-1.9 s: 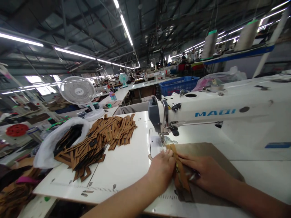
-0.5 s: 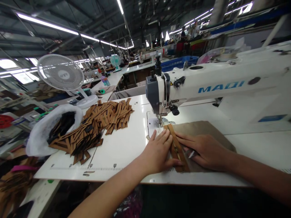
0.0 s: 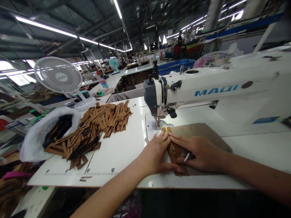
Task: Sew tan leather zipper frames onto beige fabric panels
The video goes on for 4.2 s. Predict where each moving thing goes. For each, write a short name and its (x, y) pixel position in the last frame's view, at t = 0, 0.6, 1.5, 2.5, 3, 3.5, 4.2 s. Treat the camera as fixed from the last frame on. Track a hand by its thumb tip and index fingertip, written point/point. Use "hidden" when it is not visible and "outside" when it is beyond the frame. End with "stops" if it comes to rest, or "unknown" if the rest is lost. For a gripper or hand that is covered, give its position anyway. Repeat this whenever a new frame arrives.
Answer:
beige fabric panel with zipper: (193, 144) (193, 144) (178, 142) hidden hidden (195, 145) (195, 143)
tan leather zipper frame: hidden hidden hidden hidden (132, 147) (150, 165) (173, 154)
left hand: (182, 175)/(173, 136) (181, 174)/(171, 135) (176, 179)/(167, 139) (71, 132)/(69, 129) (123, 144)/(128, 139) (141, 157)/(147, 150) (163, 139)/(166, 136)

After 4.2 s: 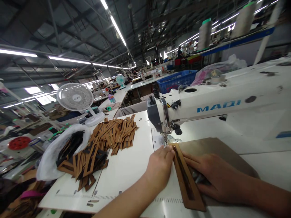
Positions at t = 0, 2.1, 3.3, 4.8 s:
beige fabric panel with zipper: (209, 163) (209, 155) (196, 150) (199, 153)
tan leather zipper frame: (185, 176) (178, 155) (175, 159) (178, 164)
metal thread snips: (199, 178) hidden (187, 167) (189, 168)
left hand: (172, 158)/(175, 154) (172, 153)/(177, 149) (169, 147)/(170, 146) (169, 149)/(170, 150)
right hand: (193, 182)/(174, 156) (188, 162)/(177, 153) (189, 169)/(167, 149) (185, 168)/(169, 146)

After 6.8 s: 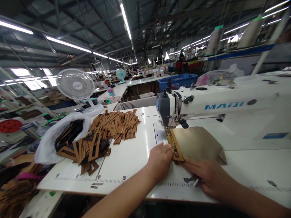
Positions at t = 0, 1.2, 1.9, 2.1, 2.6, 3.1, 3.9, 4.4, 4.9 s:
beige fabric panel with zipper: (196, 145) (193, 134) (190, 131) stops
tan leather zipper frame: (175, 145) (173, 137) (171, 135) (171, 135) (172, 135) (173, 135) (171, 131) (173, 135) (172, 135)
metal thread snips: (196, 182) (186, 164) (191, 152) (183, 144) (173, 133) (178, 140) (189, 156) (186, 159) (185, 157)
left hand: (173, 155)/(176, 153) (171, 141)/(175, 141) (168, 146)/(171, 142) (171, 146)/(174, 140) (170, 144)/(175, 139) (170, 145)/(175, 139) (168, 141)/(171, 141) (169, 145)/(174, 145) (170, 144)/(173, 144)
right hand: (203, 179)/(176, 162) (193, 163)/(175, 156) (184, 149)/(175, 146) (179, 134)/(175, 136) (176, 134)/(171, 135) unknown

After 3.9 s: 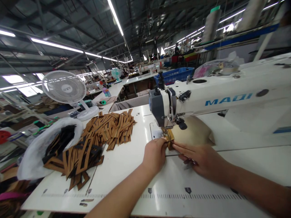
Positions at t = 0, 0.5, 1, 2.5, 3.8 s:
beige fabric panel with zipper: (190, 132) (191, 133) (191, 132) (189, 129) (186, 126)
metal thread snips: (190, 162) (186, 164) (185, 162) (177, 149) (173, 142)
right hand: (186, 155)/(173, 147) (186, 156)/(171, 153) (184, 155)/(172, 155) (179, 145)/(170, 144) (174, 138)/(167, 137)

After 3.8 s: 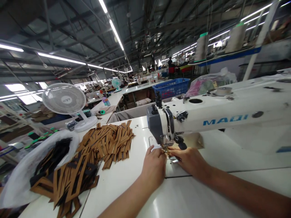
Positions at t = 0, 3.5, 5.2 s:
beige fabric panel with zipper: (187, 142) (217, 201) (198, 141)
tan leather zipper frame: (166, 148) (190, 169) (190, 148)
left hand: (166, 159)/(169, 157) (172, 174)/(175, 169) (213, 187)/(201, 171)
right hand: (175, 154)/(168, 154) (219, 176)/(206, 170) (198, 154)/(188, 154)

